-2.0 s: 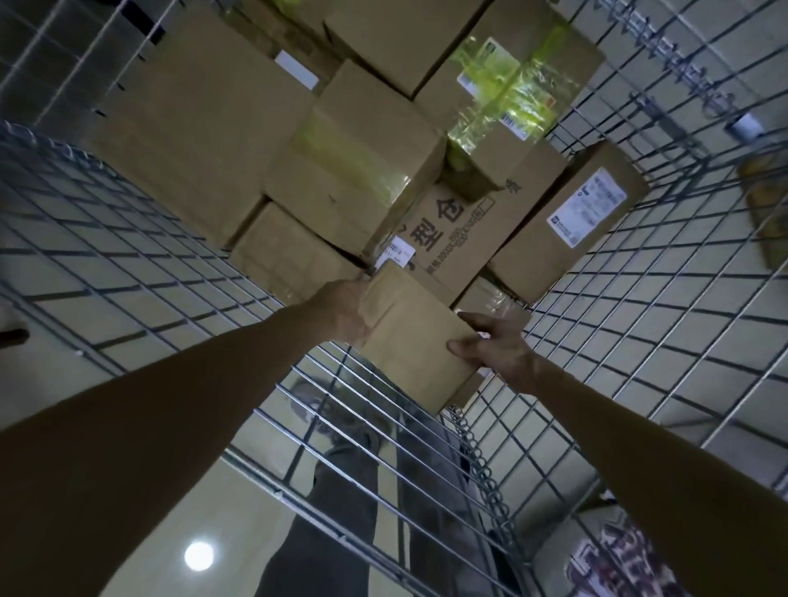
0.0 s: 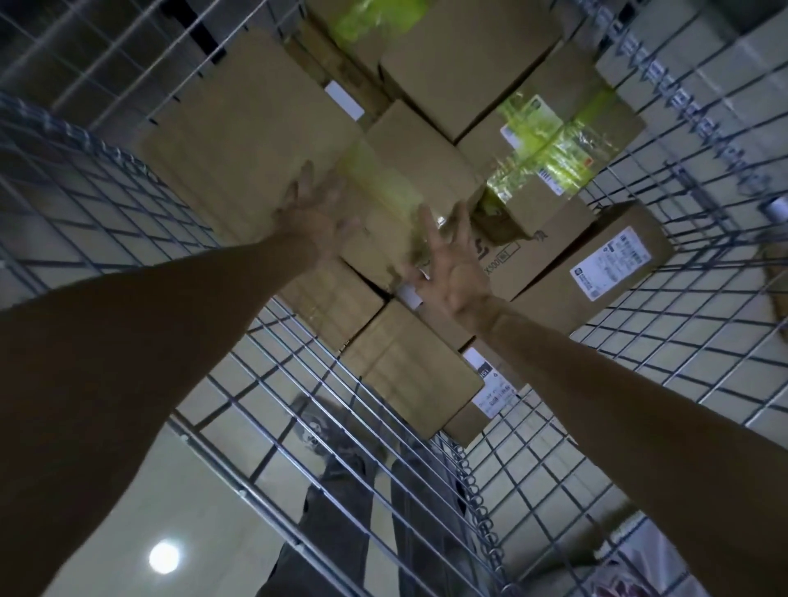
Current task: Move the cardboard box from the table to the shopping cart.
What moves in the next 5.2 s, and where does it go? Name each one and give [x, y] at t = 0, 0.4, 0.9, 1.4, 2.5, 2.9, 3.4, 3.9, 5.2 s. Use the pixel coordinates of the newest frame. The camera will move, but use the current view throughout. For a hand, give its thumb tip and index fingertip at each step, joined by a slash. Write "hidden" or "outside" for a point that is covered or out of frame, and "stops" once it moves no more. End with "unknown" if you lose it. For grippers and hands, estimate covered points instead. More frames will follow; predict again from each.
left hand: [357, 218]/[338, 172] [364, 238]/[348, 186] outside unknown
right hand: [399, 259]/[428, 202] [398, 256]/[422, 206] [445, 202]/[451, 76] unknown

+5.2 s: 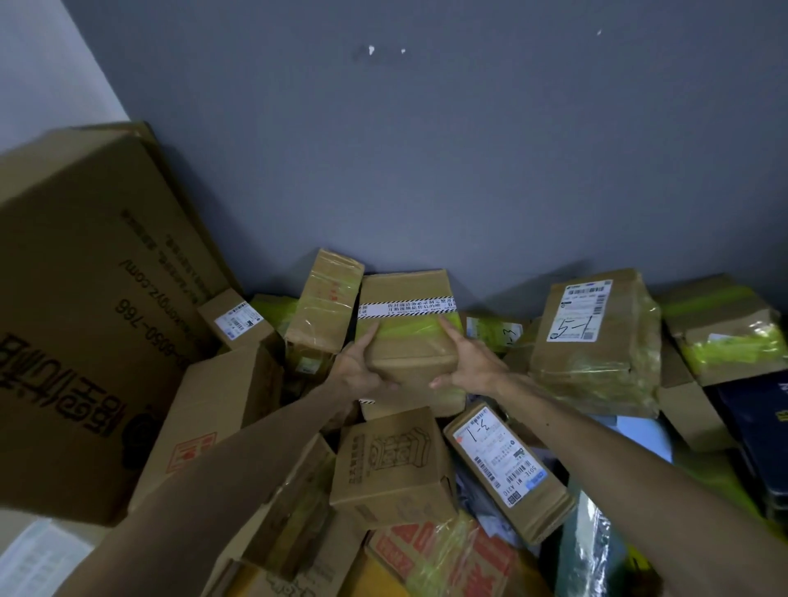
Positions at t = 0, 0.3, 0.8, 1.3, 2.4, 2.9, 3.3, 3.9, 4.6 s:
cardboard box with striped white tape and yellow tape: [409, 335] [423, 316] [443, 271] [466, 266] outside hidden hidden hidden outside
left hand: [397, 392]/[377, 331] [417, 381]/[392, 303] [431, 342]/[404, 246] [425, 380]/[402, 241] unknown
right hand: [429, 388]/[441, 312] [441, 378]/[461, 296] [468, 347]/[500, 250] [484, 384]/[554, 252] unknown

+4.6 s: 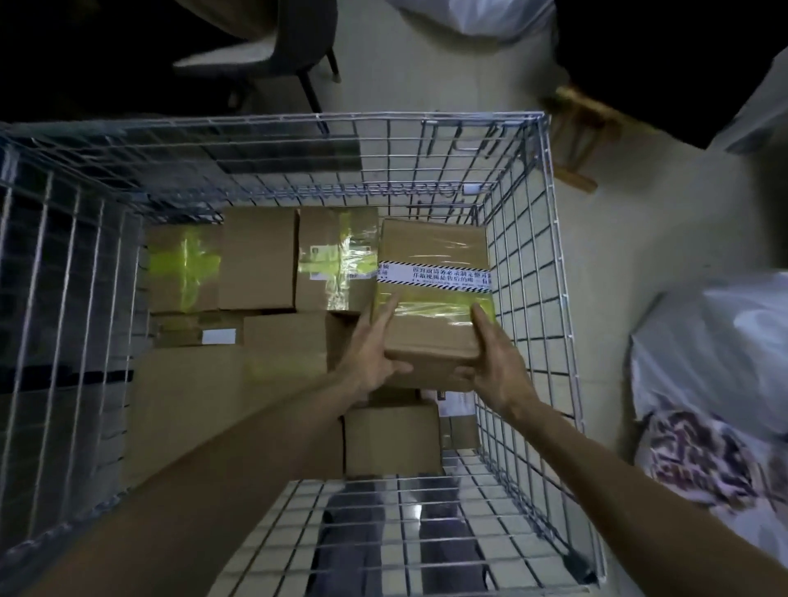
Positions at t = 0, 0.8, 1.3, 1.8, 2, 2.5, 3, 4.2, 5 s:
cardboard box with striped white tape and yellow tape: [432, 299] [424, 263] [422, 258] [422, 259] [424, 264] [424, 264] [424, 264] hidden hidden
left hand: [414, 368]/[397, 288] [406, 330]/[394, 272] [393, 329]/[392, 266] [383, 310]/[390, 261] [362, 321]/[356, 270] [235, 377]/[191, 274] unknown
right hand: [463, 365]/[474, 302] [433, 311]/[443, 288] unknown

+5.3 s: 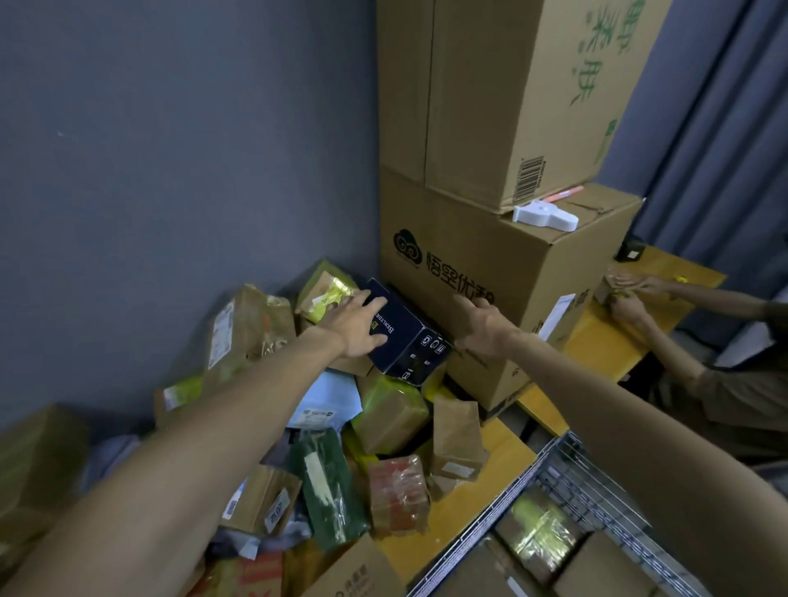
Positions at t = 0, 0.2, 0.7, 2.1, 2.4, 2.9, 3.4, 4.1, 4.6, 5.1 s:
navy blue BENLYDESIGN box: [404, 335] [406, 333] [395, 331] [399, 348] [403, 345] [401, 374] [410, 396] [545, 489] outside outside
left hand: [385, 336]/[382, 295] [396, 333]/[393, 296] [419, 341]/[409, 310] [407, 344]/[391, 300] [408, 351]/[389, 303] [390, 415]/[366, 345] [382, 496]/[351, 396] outside/[557, 571] outside outside
right hand: [457, 344]/[456, 292] [445, 347]/[450, 303] [447, 356]/[451, 322] [427, 360]/[436, 321] [433, 366]/[443, 322] [419, 423]/[442, 354] [432, 509]/[465, 401] outside/[726, 581] outside outside

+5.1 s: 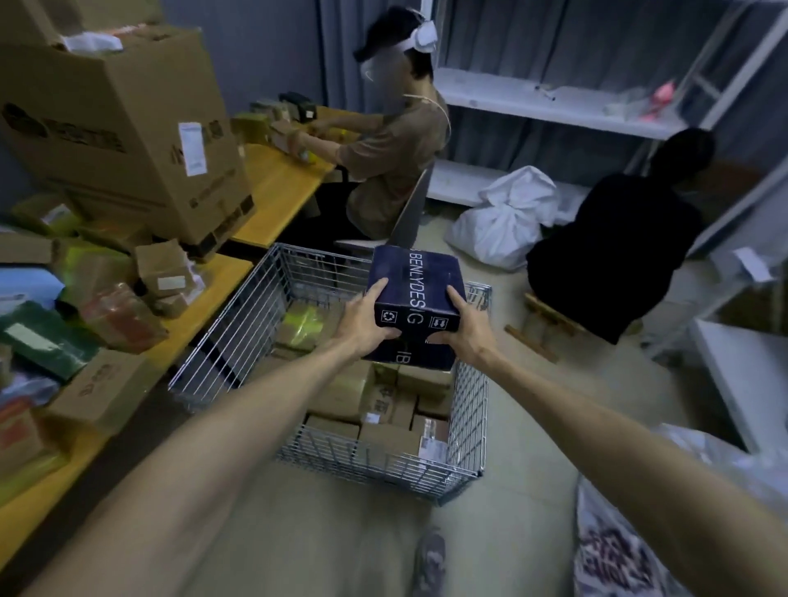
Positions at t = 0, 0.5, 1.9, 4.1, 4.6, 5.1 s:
navy blue BENLYDESIGN box: [414, 305] [437, 324] [397, 387] hidden [398, 389] [394, 391]
left hand: [399, 335]/[382, 279] [427, 347]/[413, 301] [383, 394]/[384, 384] unknown
right hand: [427, 342]/[451, 287] [449, 353]/[467, 311] [407, 428]/[409, 391] unknown

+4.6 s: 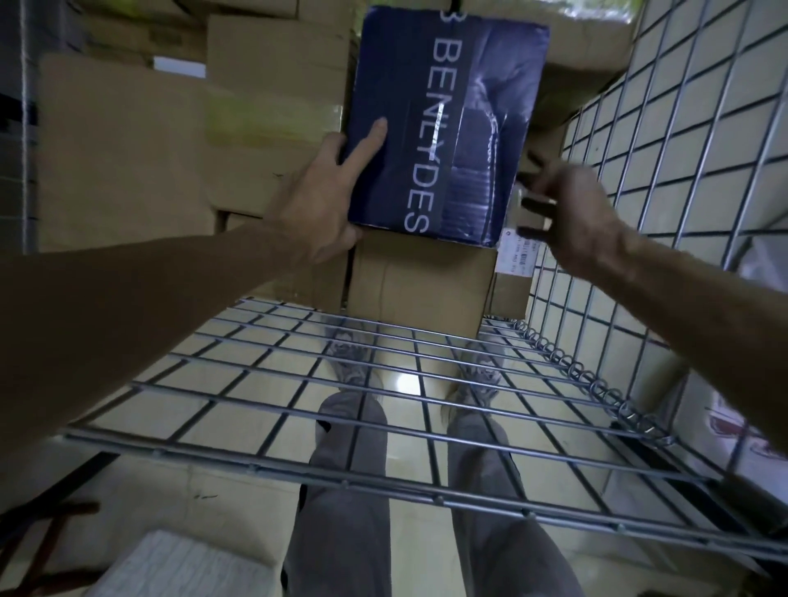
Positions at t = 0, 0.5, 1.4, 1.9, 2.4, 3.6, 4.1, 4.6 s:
navy blue BENLYDESIGN box: [443, 127] [431, 135] [420, 150] [421, 148] [419, 131] hidden hidden hidden
left hand: [377, 214]/[372, 124] [382, 166]/[356, 89] [386, 165]/[375, 92] [377, 206]/[371, 104] [347, 182]/[339, 105] unknown
right hand: [519, 186]/[506, 169] [480, 97]/[482, 97] [466, 126]/[463, 127] [427, 182]/[467, 140] [467, 135]/[507, 113] unknown

